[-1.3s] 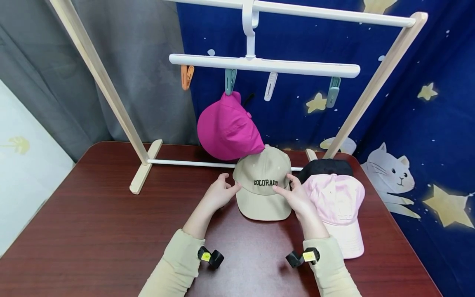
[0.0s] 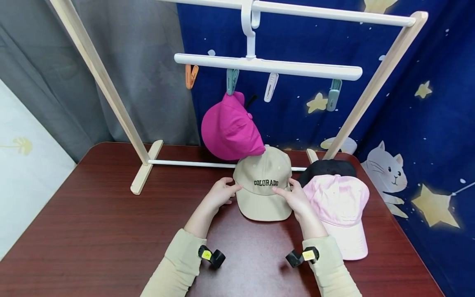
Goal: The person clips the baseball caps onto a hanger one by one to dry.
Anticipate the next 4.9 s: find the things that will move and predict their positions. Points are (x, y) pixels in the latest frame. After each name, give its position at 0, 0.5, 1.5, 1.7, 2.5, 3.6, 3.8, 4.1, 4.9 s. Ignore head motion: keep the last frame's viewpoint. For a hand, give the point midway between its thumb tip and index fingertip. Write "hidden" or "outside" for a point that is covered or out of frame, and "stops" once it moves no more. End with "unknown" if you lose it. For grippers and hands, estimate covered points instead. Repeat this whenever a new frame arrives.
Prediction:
beige Colorado baseball cap: (263, 182) (263, 181) (271, 181) (273, 181) (283, 182) (299, 179) (301, 178) (304, 177) (300, 175)
left hand: (233, 183) (232, 183) (236, 184) (238, 185) (248, 187) (257, 185) (258, 185) (258, 182) (254, 178)
right hand: (278, 184) (281, 181) (294, 181) (296, 182) (307, 179) (326, 176) (330, 176) (335, 175) (329, 173)

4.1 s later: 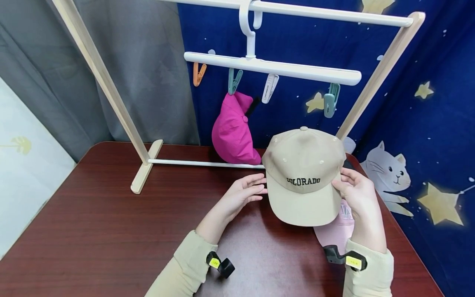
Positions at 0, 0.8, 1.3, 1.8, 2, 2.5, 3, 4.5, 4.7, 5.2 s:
beige Colorado baseball cap: (304, 176) (299, 174) (294, 171) (283, 171) (280, 169) (278, 168) (275, 165) (262, 155) stops
left hand: (258, 181) (254, 177) (251, 175) (244, 173) (242, 170) (240, 168) (236, 164) (224, 154) stops
right hand: (334, 174) (328, 172) (320, 172) (310, 171) (306, 171) (301, 171) (298, 169) (287, 161) stops

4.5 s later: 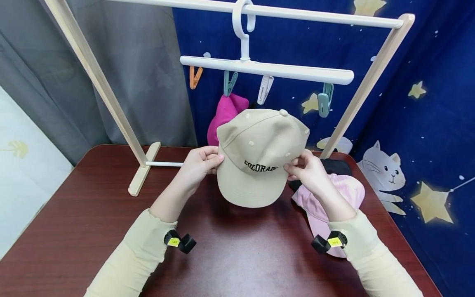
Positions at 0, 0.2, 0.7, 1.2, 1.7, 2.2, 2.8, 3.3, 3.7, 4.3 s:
right hand: (282, 161) (281, 163) (280, 164) (280, 165) (286, 158) (296, 138) (285, 110) (271, 95) (266, 85) (259, 77)

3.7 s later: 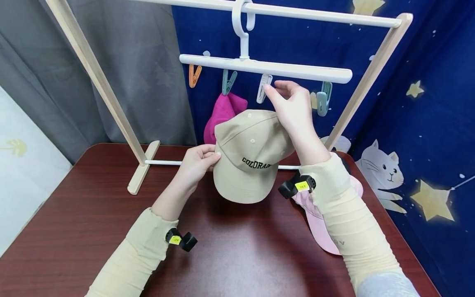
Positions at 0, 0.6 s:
right hand: (265, 83) (258, 76)

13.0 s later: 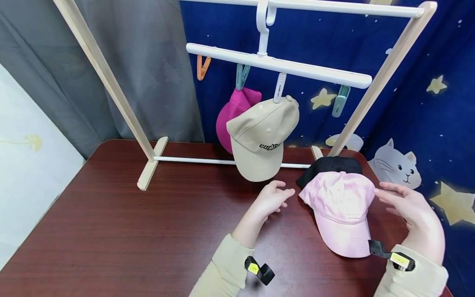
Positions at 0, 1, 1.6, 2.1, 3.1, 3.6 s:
left hand: (287, 188) (304, 206) (311, 214) (316, 218) (313, 216) (311, 212)
right hand: (376, 187) (368, 204) (364, 211) (363, 212) (360, 212) (359, 209)

